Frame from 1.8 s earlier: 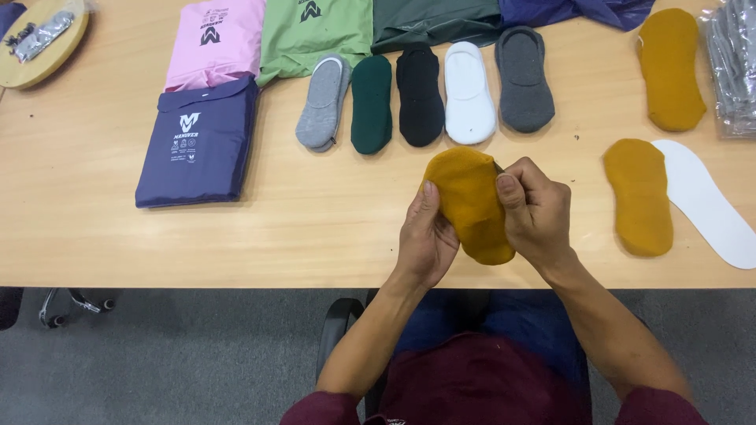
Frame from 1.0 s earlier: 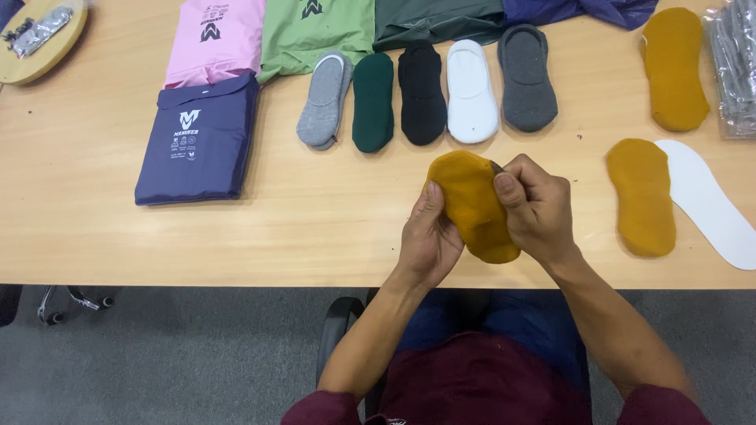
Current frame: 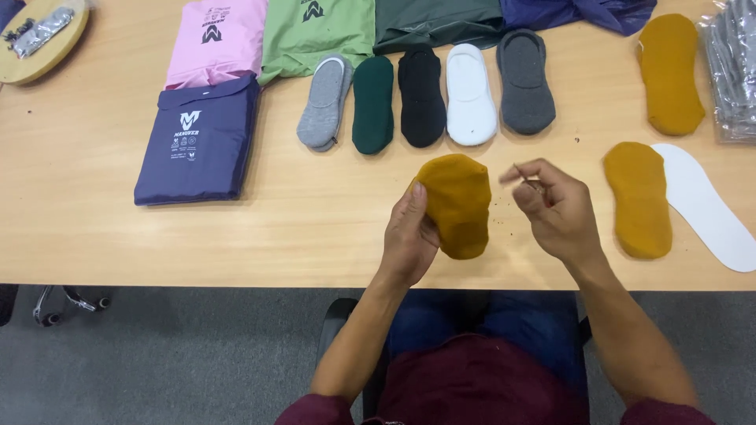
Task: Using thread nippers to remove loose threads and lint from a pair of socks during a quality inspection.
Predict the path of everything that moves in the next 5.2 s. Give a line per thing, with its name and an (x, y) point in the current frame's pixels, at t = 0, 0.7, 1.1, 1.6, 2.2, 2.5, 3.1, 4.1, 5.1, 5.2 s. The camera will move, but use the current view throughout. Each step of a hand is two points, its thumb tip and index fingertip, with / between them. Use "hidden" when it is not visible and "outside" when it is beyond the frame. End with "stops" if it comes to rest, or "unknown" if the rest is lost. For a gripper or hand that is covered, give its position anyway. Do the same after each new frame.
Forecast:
mustard yellow no-show sock: (457, 203) (474, 217) (476, 216) (476, 219) (475, 223) (477, 224) (490, 220) (500, 229) stops
red-handled thread nippers: (528, 182) (515, 186) (517, 185) (513, 186) (511, 189) (515, 194) (517, 202) (514, 213) stops
left hand: (415, 186)/(441, 169) (437, 194)/(464, 182) (442, 194)/(469, 183) (443, 195)/(470, 180) (446, 201)/(472, 191) (462, 207)/(488, 203) (476, 213)/(497, 203) (489, 223)/(503, 222) (490, 226)/(495, 234) (490, 224)/(499, 230)
right hand: (515, 180)/(507, 179) (519, 180)/(514, 201) (524, 184)/(518, 203) (523, 188)/(516, 204) (515, 188)/(518, 205) (528, 199)/(519, 206) (526, 206)/(524, 212) (525, 215)/(520, 226) (526, 213)/(527, 234) (528, 215)/(520, 229)

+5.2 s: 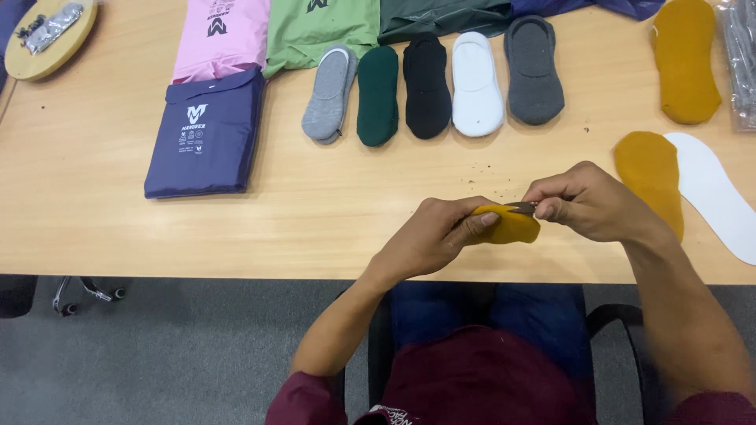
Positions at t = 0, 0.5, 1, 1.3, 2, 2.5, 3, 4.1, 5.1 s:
mustard yellow no-show sock: (508, 227) (509, 225) (503, 224) (487, 219) (460, 194) (437, 172) (448, 180) (360, 201) (323, 213)
red-handled thread nippers: (523, 208) (527, 207) (521, 208) (538, 185) (524, 181) (508, 209) (534, 193) (412, 152) (467, 194)
left hand: (494, 216)/(504, 223) (495, 216)/(505, 220) (491, 213)/(505, 218) (479, 199)/(472, 225) (412, 160)/(452, 159) (381, 155)/(414, 138) (406, 153)/(406, 148) (322, 223)/(315, 211) (401, 200)/(385, 167)
right hand: (535, 207)/(527, 222) (538, 204)/(537, 227) (534, 208)/(526, 224) (557, 199)/(518, 196) (500, 187)/(499, 177) (480, 209)/(489, 195) (517, 189)/(514, 184) (394, 162)/(399, 157) (448, 194)/(446, 210)

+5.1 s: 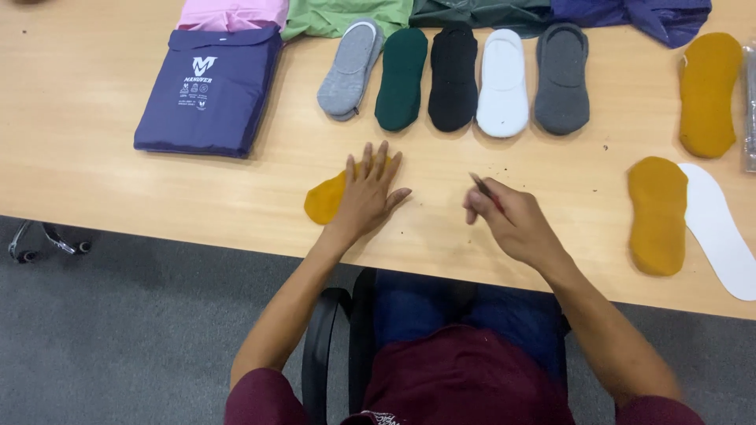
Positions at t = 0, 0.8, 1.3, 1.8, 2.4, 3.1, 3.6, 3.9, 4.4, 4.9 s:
mustard yellow no-show sock: (657, 216) (654, 209) (571, 223) (523, 228) (505, 255) (525, 264) (522, 266) (522, 258) (514, 247) (512, 237)
red-handled thread nippers: (488, 194) (689, 235) (633, 257) (602, 247) (581, 244) (557, 240) (553, 247) (550, 240) (543, 233) (539, 224)
left hand: (413, 191)/(400, 155) (497, 207)/(490, 170) (535, 185)/(550, 180) (501, 202)/(515, 197) (498, 225)/(499, 235) (527, 242)/(522, 257) (527, 248)/(519, 262) (526, 241)/(521, 256) (522, 234)/(516, 248) (514, 227)/(520, 228)
right hand: (469, 191)/(463, 207) (663, 235)/(681, 251) (572, 263)/(613, 272) (550, 231)/(582, 260) (584, 252)/(543, 250) (555, 238)/(551, 247) (555, 243)/(547, 254) (555, 231)/(546, 250) (543, 232)/(536, 241) (539, 220)/(533, 231)

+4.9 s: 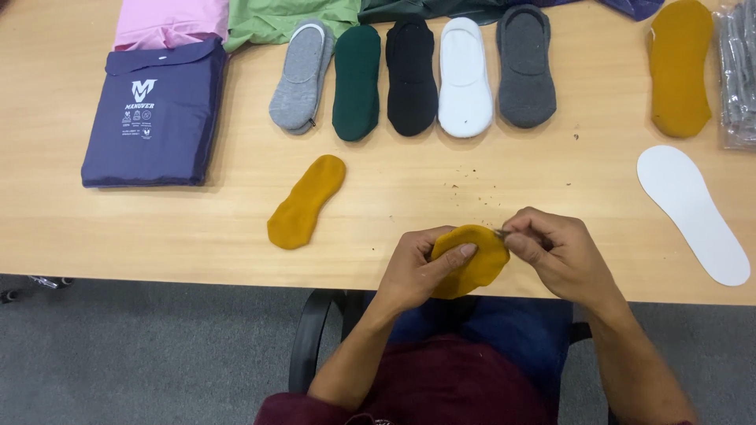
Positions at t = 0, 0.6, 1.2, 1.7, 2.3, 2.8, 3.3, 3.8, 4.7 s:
mustard yellow no-show sock: (470, 261) (473, 263) (474, 263) (474, 273) (477, 284) (476, 286) (475, 277) (476, 275) (478, 261)
red-handled thread nippers: (504, 234) (503, 236) (503, 235) (507, 243) (511, 253) (528, 249) (544, 227) (565, 219) (567, 204)
left hand: (475, 243)/(483, 242) (477, 246)/(486, 236) (478, 249)/(486, 244) (477, 264)/(487, 256) (478, 279)/(491, 269) (479, 277)/(475, 282) (475, 273)/(483, 265) (478, 268)/(481, 268) (482, 251)/(481, 256)
right hand: (504, 230)/(500, 241) (501, 239)/(499, 246) (500, 238)/(501, 244) (500, 250)/(501, 250) (499, 260)/(502, 262) (486, 266)/(481, 259) (503, 231)/(496, 212) (516, 220)/(511, 222) (524, 206)/(522, 205)

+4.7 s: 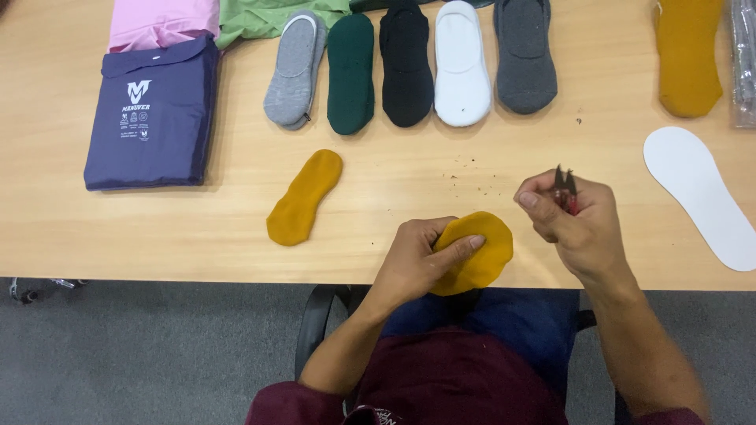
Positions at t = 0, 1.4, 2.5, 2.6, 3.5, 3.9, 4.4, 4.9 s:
mustard yellow no-show sock: (475, 253) (468, 250) (459, 252) (457, 251) (462, 254) stops
red-handled thread nippers: (566, 191) (528, 204) (530, 181) (535, 182) (488, 213) (510, 194) (525, 191) (489, 212)
left hand: (478, 243)/(478, 248) (469, 232)/(476, 228) (439, 227)/(461, 212) (437, 226)/(456, 211) (442, 231)/(461, 216) (442, 232)/(462, 216) (448, 233)/(468, 218) (447, 235)/(467, 218)
right hand: (522, 195)/(520, 193) (489, 210)/(490, 211) (494, 183)/(492, 188) (502, 181)/(500, 189) (494, 204)/(499, 236) (519, 188)/(499, 215) (491, 194)/(488, 193) (489, 210)/(491, 230)

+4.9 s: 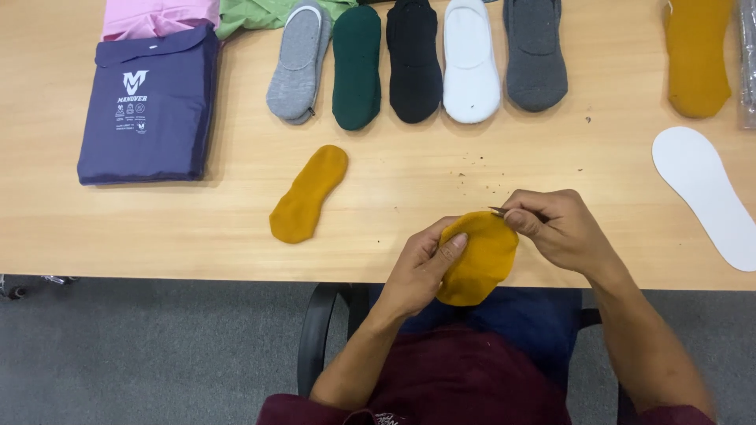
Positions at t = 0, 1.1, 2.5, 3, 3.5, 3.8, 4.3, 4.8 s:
red-handled thread nippers: (503, 211) (534, 209) (502, 213) (503, 214) (506, 211) (506, 208) (534, 207) (536, 207)
left hand: (461, 234)/(481, 217) (461, 234)/(481, 219) (460, 234)/(479, 218) (460, 234)/(479, 217) (462, 234)/(481, 218) (461, 235)/(480, 217) (456, 224)/(479, 210) (447, 215)/(470, 198)
right hand: (504, 209)/(504, 230) (518, 216)/(512, 216) (510, 204)/(511, 236) (512, 204)/(512, 235) (514, 201)/(512, 232) (512, 200)/(515, 231) (502, 217)/(501, 208) (498, 209)/(502, 206)

